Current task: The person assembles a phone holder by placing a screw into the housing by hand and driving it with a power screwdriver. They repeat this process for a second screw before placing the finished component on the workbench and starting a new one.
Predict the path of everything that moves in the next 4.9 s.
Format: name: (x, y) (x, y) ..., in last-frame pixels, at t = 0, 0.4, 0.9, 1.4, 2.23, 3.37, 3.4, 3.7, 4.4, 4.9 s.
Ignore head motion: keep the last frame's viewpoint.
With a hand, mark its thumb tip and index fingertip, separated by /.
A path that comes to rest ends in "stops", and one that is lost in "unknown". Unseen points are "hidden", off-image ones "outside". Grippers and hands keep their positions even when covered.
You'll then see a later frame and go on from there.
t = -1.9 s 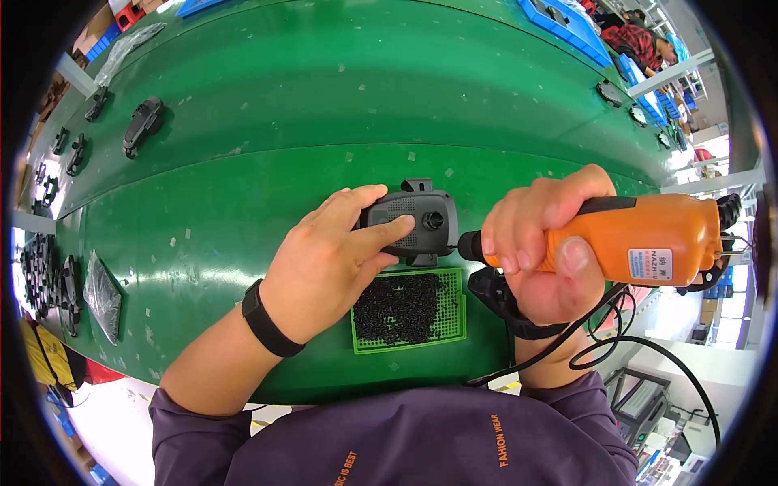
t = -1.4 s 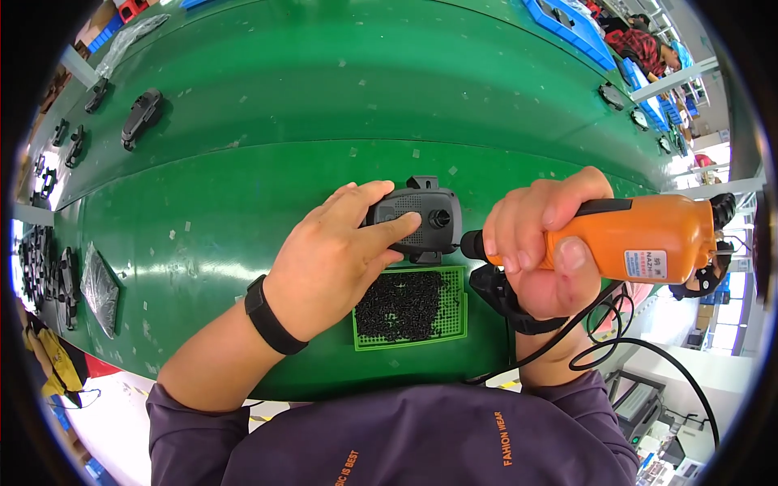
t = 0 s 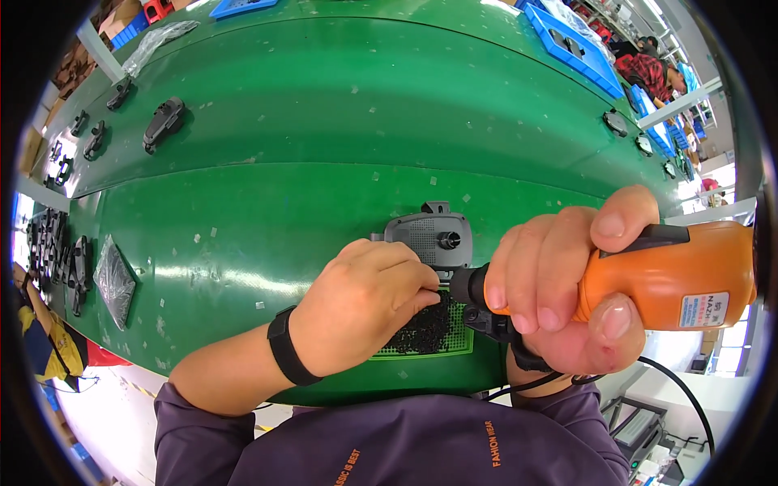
orange power screwdriver: (632, 279) (628, 290) (575, 154) (554, 156) (525, 187) (562, 463) stops
black phone holder: (425, 239) (425, 239) (421, 243) (422, 244) (428, 248) (224, 93) (221, 95) stops
black phone holder: hidden hidden (656, 252) (656, 252) (656, 252) (649, 251) (647, 251) (655, 258) (545, 146) (439, 231)
left hand: (422, 298)/(425, 286) (418, 299)/(423, 284) (422, 266)/(410, 221) (421, 269)/(412, 226) (417, 276)/(411, 215) (210, 111)/(195, 97) (208, 113)/(192, 99) (173, 95)/(164, 83) (465, 177)/(444, 123) (419, 229)/(411, 221)
right hand: (613, 312)/(607, 209) (600, 335)/(602, 227) (483, 135)/(472, 101) (450, 144)/(452, 119) (489, 189)/(504, 133) (646, 250)/(658, 248) (645, 257)/(659, 253) (647, 260)/(657, 249) (585, 144)/(560, 136) (476, 214)/(457, 209)

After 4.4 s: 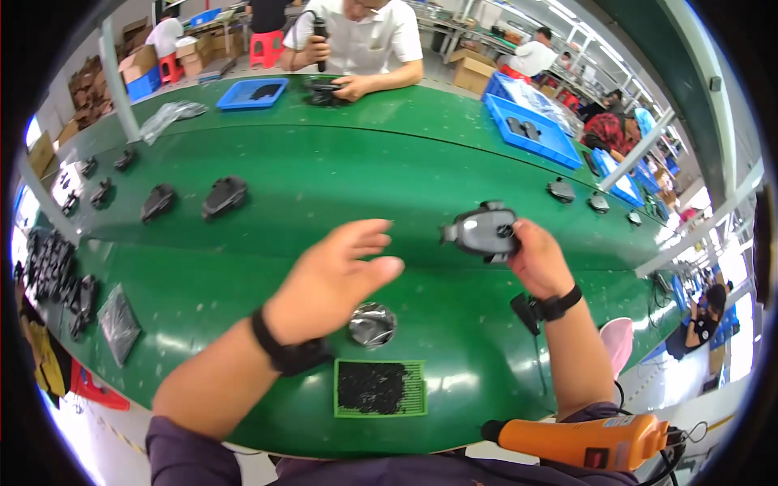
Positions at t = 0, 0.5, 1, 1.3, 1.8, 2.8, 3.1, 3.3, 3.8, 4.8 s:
orange power screwdriver: (581, 440) (581, 440) (581, 440) (581, 440) (581, 440) (588, 315) (589, 314) (565, 310) (571, 346) (568, 342)
black phone holder: (484, 231) (388, 311) (384, 321) (391, 317) (392, 315) stops
left hand: (393, 266)/(383, 226) (371, 309)/(367, 304) (365, 319)/(357, 302) (372, 314)/(368, 299) (373, 309)/(378, 301) (390, 382)/(390, 375) (391, 373)/(388, 365) (404, 353)/(404, 342) (412, 361)/(427, 332) (401, 341)/(424, 325)
right hand: (519, 221)/(498, 220) (420, 296)/(406, 293) (409, 308)/(401, 311) (415, 301)/(406, 301) (416, 298)/(405, 304) (580, 369)/(588, 254) (588, 356)/(562, 245) (545, 337)/(523, 245) (592, 357)/(563, 299) (557, 349)/(536, 292)

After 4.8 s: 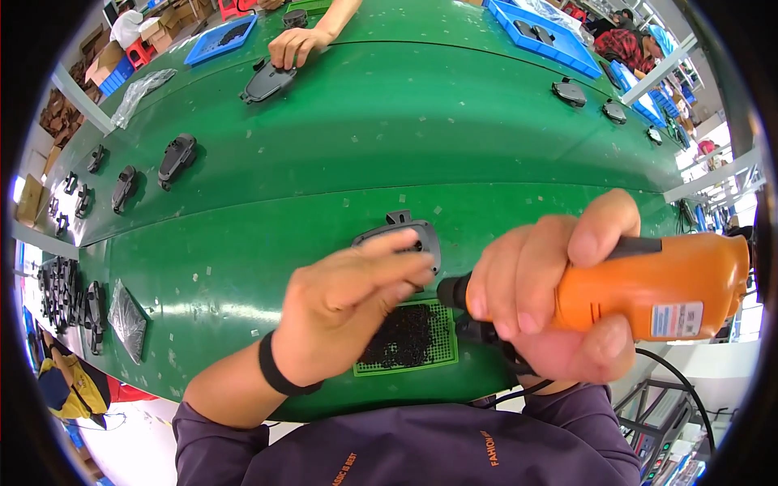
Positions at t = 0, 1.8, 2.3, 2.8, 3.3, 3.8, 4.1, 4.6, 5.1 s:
orange power screwdriver: (614, 288) (504, 155) (511, 165) (532, 169) (574, 227) (523, 226) (470, 206) (455, 198) (456, 204)
black phone holder: (399, 245) (400, 252) (404, 255) (413, 252) (419, 243) stops
left hand: (398, 291)/(426, 269) (374, 277)/(399, 278) (382, 275)/(404, 275) (395, 274)/(416, 266) (420, 276)/(438, 234) (407, 266)/(406, 207) (410, 273)/(406, 215) (412, 272)/(408, 219) (415, 271)/(411, 222)
right hand: (629, 334)/(591, 225) (471, 152)/(469, 147) (473, 161)/(470, 154) (499, 170)/(491, 154) (620, 256)/(570, 180) (571, 254)/(519, 180) (466, 221)/(451, 164) (425, 217)/(421, 185) (432, 222)/(424, 198)

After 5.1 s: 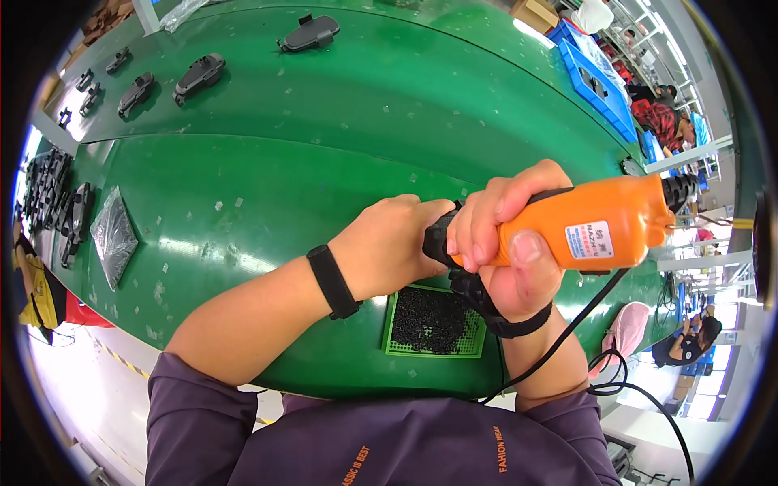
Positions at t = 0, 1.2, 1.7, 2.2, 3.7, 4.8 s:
orange power screwdriver: (562, 227) (671, 333) (670, 333) (658, 333) (637, 274) (675, 313)
black phone holder: (447, 239) (472, 241) (472, 241) (472, 241) (489, 246) (525, 246)
left hand: (439, 270)/(449, 216) (448, 324)/(453, 318) (479, 316)/(496, 289) (479, 310)/(501, 282) (446, 270)/(476, 244) (450, 325)/(469, 308)
right hand: (527, 239)/(509, 202) (670, 379)/(654, 282) (680, 370)/(664, 295) (669, 375)/(659, 308) (633, 285)/(604, 251) (689, 336)/(676, 272)

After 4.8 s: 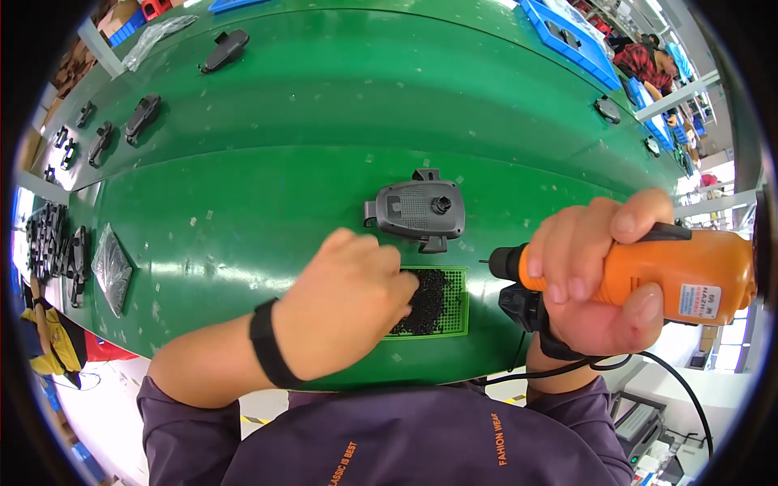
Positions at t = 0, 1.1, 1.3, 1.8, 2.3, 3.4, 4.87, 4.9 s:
orange power screwdriver: (632, 270) (620, 270) (633, 275) (628, 270) (624, 289) (530, 117) (645, 383) (645, 383)
black phone holder: (417, 209) (417, 209) (417, 209) (417, 209) (417, 209) (417, 216) (284, 65) (283, 67)
left hand: (394, 300)/(410, 280) (406, 310)/(414, 302) (417, 301)/(426, 289) (423, 286)/(429, 276) (422, 294)/(429, 268) (422, 249)/(415, 214) (278, 69)/(271, 51) (272, 71)/(265, 52)
right hand: (657, 302)/(629, 214) (626, 323)/(596, 204) (669, 340)/(629, 211) (674, 330)/(625, 213) (665, 352)/(628, 233) (454, 96)/(452, 86) (594, 147)/(588, 135) (592, 142)/(588, 133)

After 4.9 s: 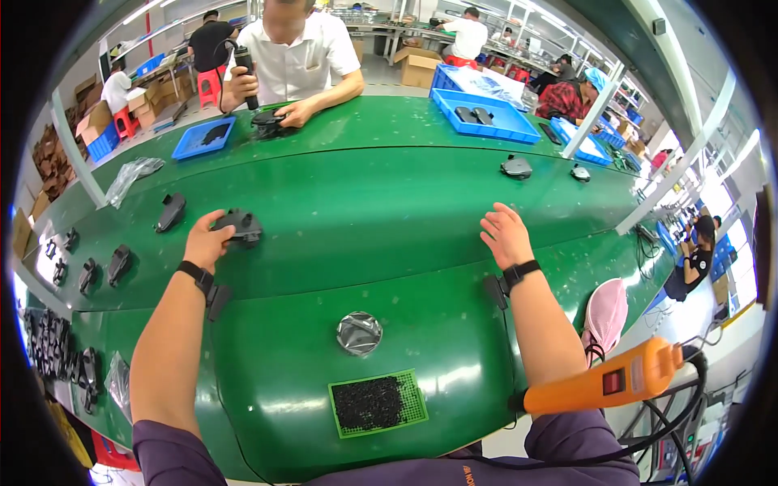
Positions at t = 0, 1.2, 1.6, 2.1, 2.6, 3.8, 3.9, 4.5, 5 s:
orange power screwdriver: (599, 382) (599, 382) (599, 382) (599, 382) (599, 382) (599, 382) (599, 382) (592, 333) (571, 298)
black phone holder: (515, 168) (498, 175) (508, 178) (371, 194) (374, 285) (370, 324) stops
left hand: (231, 229)/(222, 212) (222, 322)/(218, 307) (221, 316)/(217, 303) (346, 253)/(351, 236) (346, 283)/(354, 283) (357, 314)/(354, 305) (356, 314)/(352, 304) (377, 390)/(382, 382) (401, 374)/(395, 367)
right hand: (494, 212)/(492, 204) (489, 186)/(506, 175) (503, 189)/(512, 187) (391, 207)/(385, 208) (433, 264)/(417, 262) (392, 316)/(397, 310) (393, 313)/(395, 309) (544, 403)/(566, 291) (527, 351)/(493, 251)

